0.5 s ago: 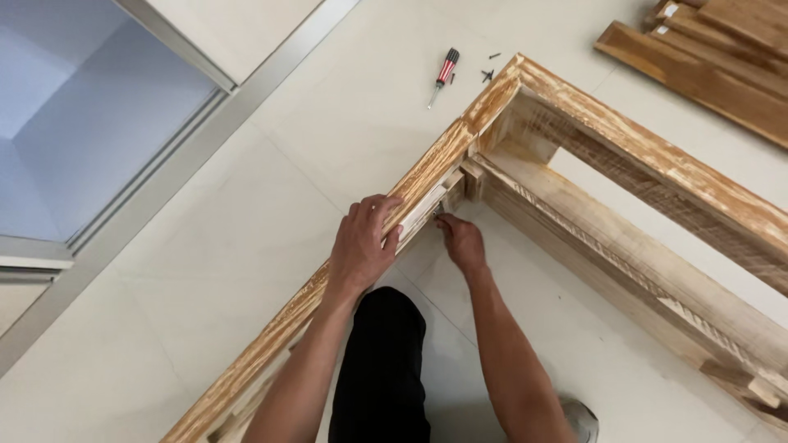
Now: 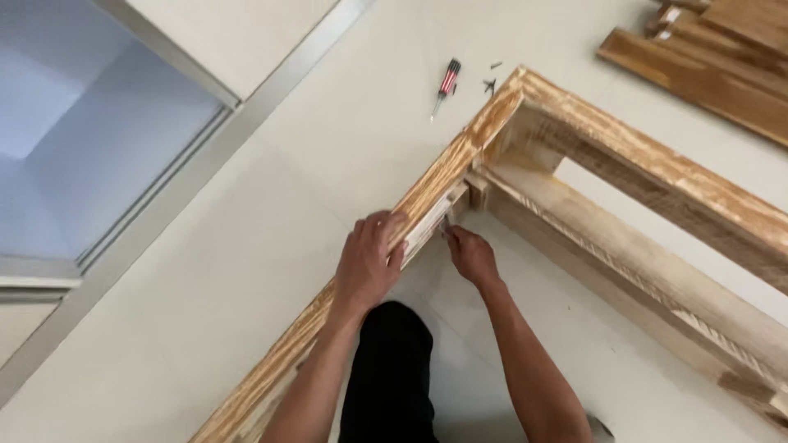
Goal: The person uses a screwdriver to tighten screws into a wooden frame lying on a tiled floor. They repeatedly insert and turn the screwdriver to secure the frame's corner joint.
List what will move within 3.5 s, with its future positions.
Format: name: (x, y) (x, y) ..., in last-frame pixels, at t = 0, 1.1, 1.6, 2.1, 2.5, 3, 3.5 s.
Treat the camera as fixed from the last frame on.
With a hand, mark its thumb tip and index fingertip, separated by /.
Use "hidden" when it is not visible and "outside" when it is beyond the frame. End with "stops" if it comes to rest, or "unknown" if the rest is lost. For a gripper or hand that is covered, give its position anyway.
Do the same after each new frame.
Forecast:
small yellow-handled screwdriver: (447, 230) (474, 270) (470, 220) (448, 215) (452, 222) (456, 231) (462, 242)
right hand: (449, 233)/(446, 229) (468, 266)/(468, 260) (471, 227)/(479, 222) (457, 223)/(461, 222) (456, 222)/(453, 220) (465, 242)/(463, 232) (467, 248)/(464, 240)

